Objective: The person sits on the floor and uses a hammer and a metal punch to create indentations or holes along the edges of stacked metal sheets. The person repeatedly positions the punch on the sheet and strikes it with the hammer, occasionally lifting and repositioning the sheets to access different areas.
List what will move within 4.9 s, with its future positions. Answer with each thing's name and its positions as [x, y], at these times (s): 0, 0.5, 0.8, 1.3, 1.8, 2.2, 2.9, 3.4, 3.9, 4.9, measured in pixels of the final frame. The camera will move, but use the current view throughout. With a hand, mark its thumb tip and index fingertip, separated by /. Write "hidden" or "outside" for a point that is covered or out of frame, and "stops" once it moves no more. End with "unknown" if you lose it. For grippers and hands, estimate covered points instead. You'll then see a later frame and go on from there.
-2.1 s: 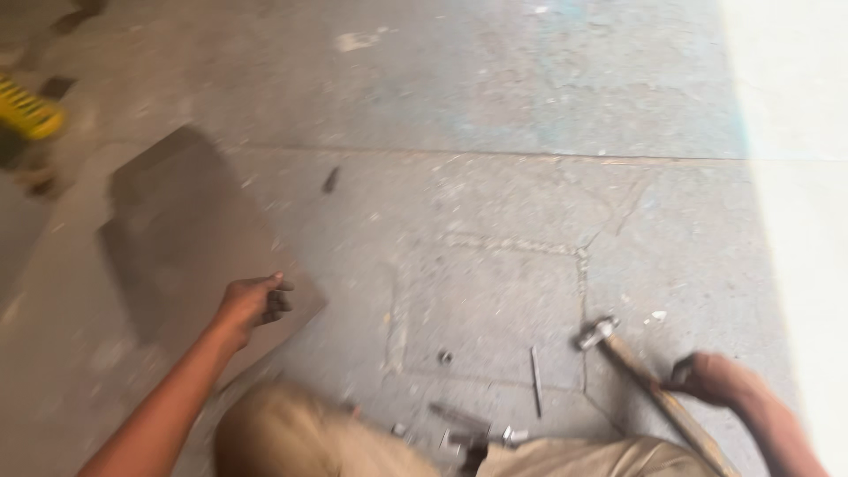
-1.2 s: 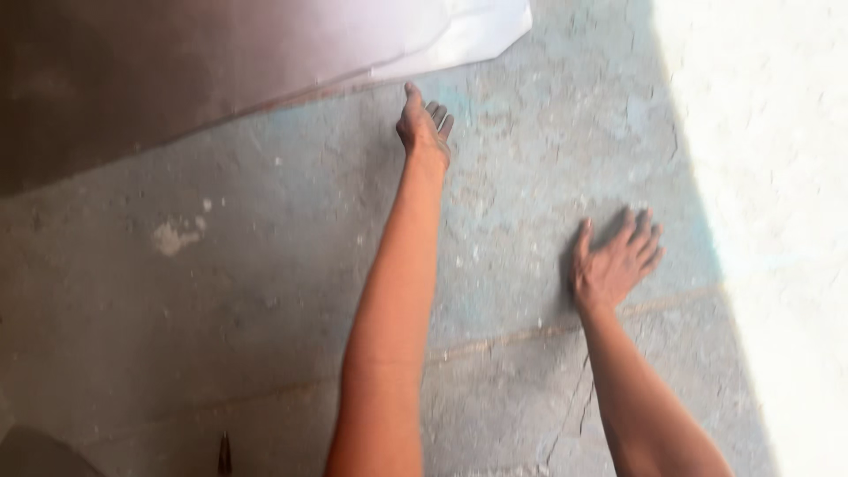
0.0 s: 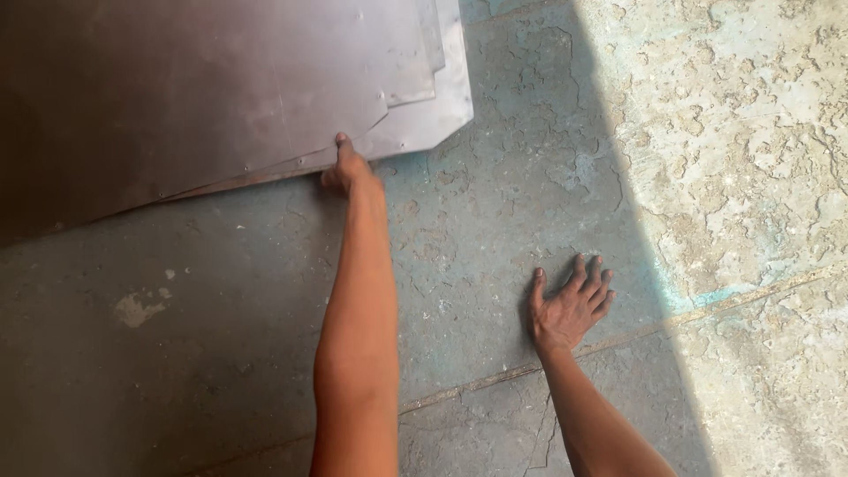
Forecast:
long notched rectangular metal sheet: [404, 53] [350, 236] [375, 330] [330, 434] [330, 434] [330, 434] [330, 434] [330, 434] [334, 353] [563, 443]
wide metal sheet with clipped corners: [199, 86] [163, 214] [169, 322] [223, 440] [223, 440] [223, 440] [143, 386] [127, 406] outside outside
bright metal sheet with stepped corners: [431, 117] [392, 294] [416, 391] outside stops
rusty metal template sheet: [238, 184] [81, 322] [502, 243] hidden hidden hidden [94, 341] stops
left hand: [345, 136]/[337, 167] [206, 342]/[194, 347] [187, 464]/[180, 462] outside outside outside [226, 417]/[218, 415] [207, 408]/[192, 400] [274, 412]/[280, 415] [336, 453]/[353, 438]
right hand: [538, 271]/[583, 257] [560, 225]/[592, 207] [589, 264]/[617, 236] outside outside outside outside outside outside outside

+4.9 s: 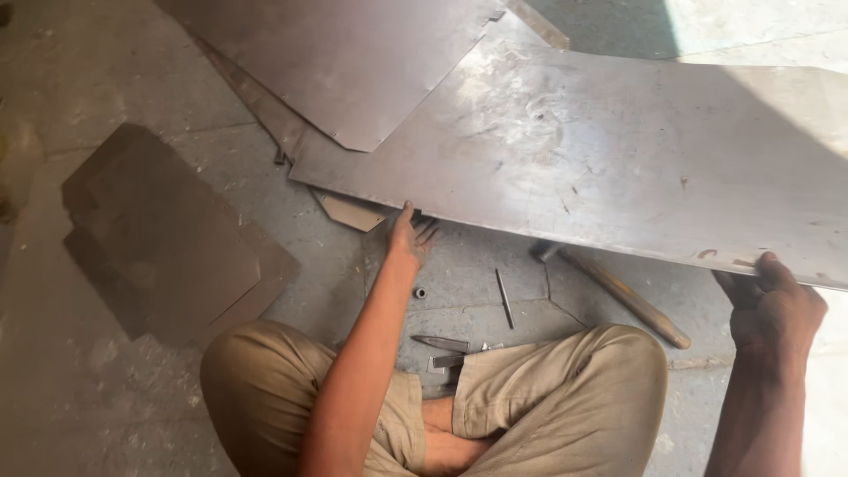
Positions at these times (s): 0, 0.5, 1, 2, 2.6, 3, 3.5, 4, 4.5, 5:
ball-peen hammer with wooden handle: [610, 285] [610, 285] [660, 316] [641, 235] [571, 240] [675, 292] [721, 383] stops
long notched rectangular metal sheet: [583, 152] [508, 167] [509, 169] [509, 169] [509, 169] [509, 169] [522, 151] [497, 223] [388, 20] outside
thick pointed steel chisel: [440, 343] [440, 343] [440, 343] [512, 216] [508, 221] [510, 270] [498, 302] stops
left hand: [408, 204]/[418, 215] [408, 251]/[410, 261] [444, 326]/[443, 313] [516, 228]/[507, 225] [511, 237]/[503, 224] [507, 288]/[498, 284] [456, 218]/[464, 223] [448, 284]/[443, 308] [448, 147]/[405, 234] [526, 76]/[508, 101]
right hand: [765, 260]/[754, 255] [680, 264]/[691, 295] [688, 337]/[705, 326] [641, 294]/[664, 288] [605, 270]/[611, 270] [678, 338]/[695, 342] [730, 351]/[755, 329] [756, 294]/[774, 247] [635, 294]/[637, 259] [632, 167]/[595, 132]

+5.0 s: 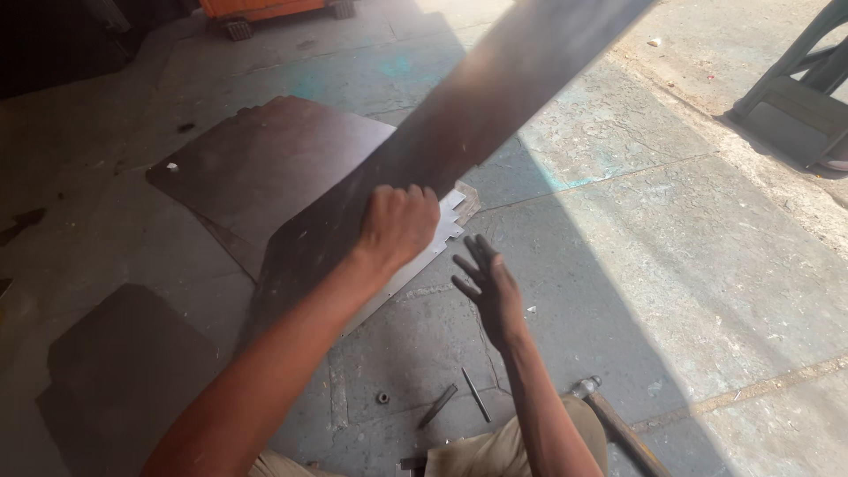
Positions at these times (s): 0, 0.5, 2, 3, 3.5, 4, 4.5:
ball-peen hammer with wooden handle: [620, 431] [620, 431] [620, 431] [626, 345] [527, 323] [488, 322] [449, 339]
long notched rectangular metal sheet: [417, 152] [424, 261] [402, 261] [397, 252] stops
thin metal punch: [474, 394] [474, 394] [474, 394] [486, 350] [411, 323] [412, 329] [408, 332]
left hand: [421, 203]/[412, 220] [454, 350]/[446, 350] [386, 347]/[392, 350] [485, 359]/[485, 354] [416, 328]/[416, 329] [418, 332]/[415, 335] [416, 337]/[418, 334]
right hand: [497, 255]/[478, 236] [533, 307]/[523, 307] [529, 333]/[529, 342] [625, 375]/[651, 364] [491, 343]/[499, 340] [483, 359]/[500, 355] [473, 371]/[482, 360]

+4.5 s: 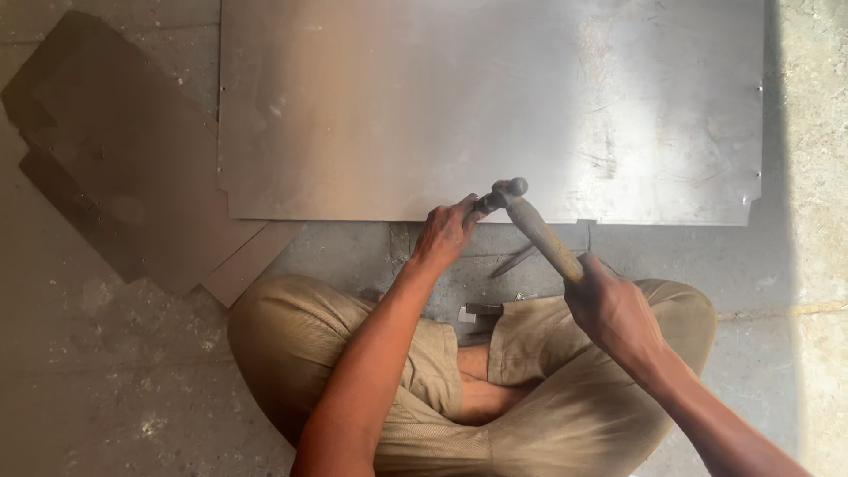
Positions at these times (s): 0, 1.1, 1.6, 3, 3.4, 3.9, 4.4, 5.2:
ball-peen hammer with wooden handle: [543, 238] [553, 248] [563, 244] [525, 329] [535, 368] stops
long notched rectangular metal sheet: [490, 99] [490, 99] [490, 99] [490, 99] [490, 99] [503, 110] [328, 2] [421, 111]
thin metal punch: [474, 208] [479, 218] [477, 216] [482, 218] [419, 200] [427, 299] stops
left hand: [483, 215]/[483, 208] [484, 213]/[479, 207] [481, 218]/[477, 209] [483, 215]/[475, 215] [444, 208]/[434, 216] [374, 187]/[369, 190] outside [516, 205]/[514, 205]
right hand: [570, 285]/[582, 273] [584, 301]/[599, 288] [567, 298]/[584, 289] [502, 331]/[526, 333] [636, 213]/[647, 204] [630, 232]/[655, 188] [448, 177]/[476, 79] [623, 182]/[609, 179]

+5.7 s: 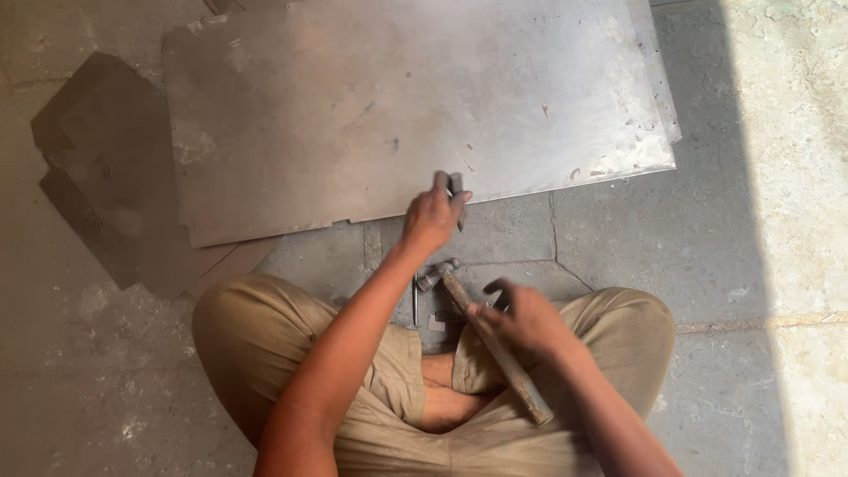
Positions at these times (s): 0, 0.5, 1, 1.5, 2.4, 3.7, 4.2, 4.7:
ball-peen hammer with wooden handle: [488, 338] [489, 313] [657, 265] [490, 206] [499, 196] [648, 275] stops
long notched rectangular metal sheet: [417, 106] [417, 106] [417, 106] [417, 106] [417, 106] [413, 104] outside [259, 29]
thick pointed steel chisel: [457, 199] [419, 180] [438, 185] [403, 170] [408, 176] [475, 274] stops
left hand: [469, 200]/[451, 190] [441, 185]/[434, 181] [455, 189]/[447, 177] [425, 172]/[420, 167] [422, 177]/[415, 169] [372, 186]/[374, 192] outside outside
right hand: [479, 309]/[499, 293] [501, 346]/[511, 314] [572, 275]/[589, 264] [512, 256]/[534, 252] [524, 240]/[532, 227] [637, 223]/[658, 186] [488, 198]/[515, 149] [603, 200]/[609, 177]

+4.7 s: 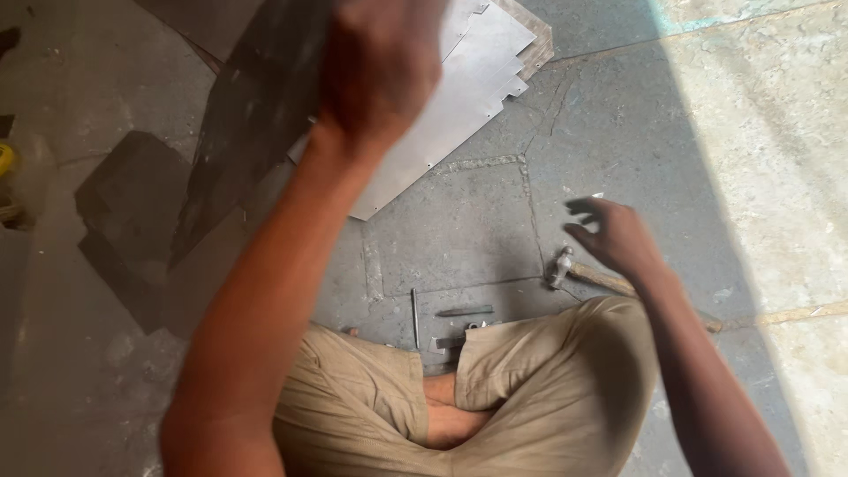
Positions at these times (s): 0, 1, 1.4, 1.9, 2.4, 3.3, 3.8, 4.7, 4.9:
ball-peen hammer with wooden handle: [616, 284] [484, 227] [485, 231] [490, 244] [644, 299] stops
long notched rectangular metal sheet: [258, 113] [435, 152] [435, 152] [435, 152] [414, 166] [701, 226] hidden hidden hidden
bright metal sheet with stepped corners: [431, 113] [431, 113] [431, 113] [431, 113] [431, 113] [431, 113] [431, 113] [395, 112] [392, 93]
left hand: [441, 10]/outside [424, 229]/[379, 193] [425, 231]/[380, 195] [416, 228]/[388, 197] [370, 228]/[379, 235] [515, 299]/[516, 293] [421, 235]/[413, 225] [365, 194]/[368, 202] [360, 176]/[355, 186]
right hand: [563, 228]/[568, 208] [508, 252]/[519, 237] [502, 253]/[515, 246] [518, 263]/[526, 251] [644, 231]/[632, 243] [798, 321]/[776, 311] unknown

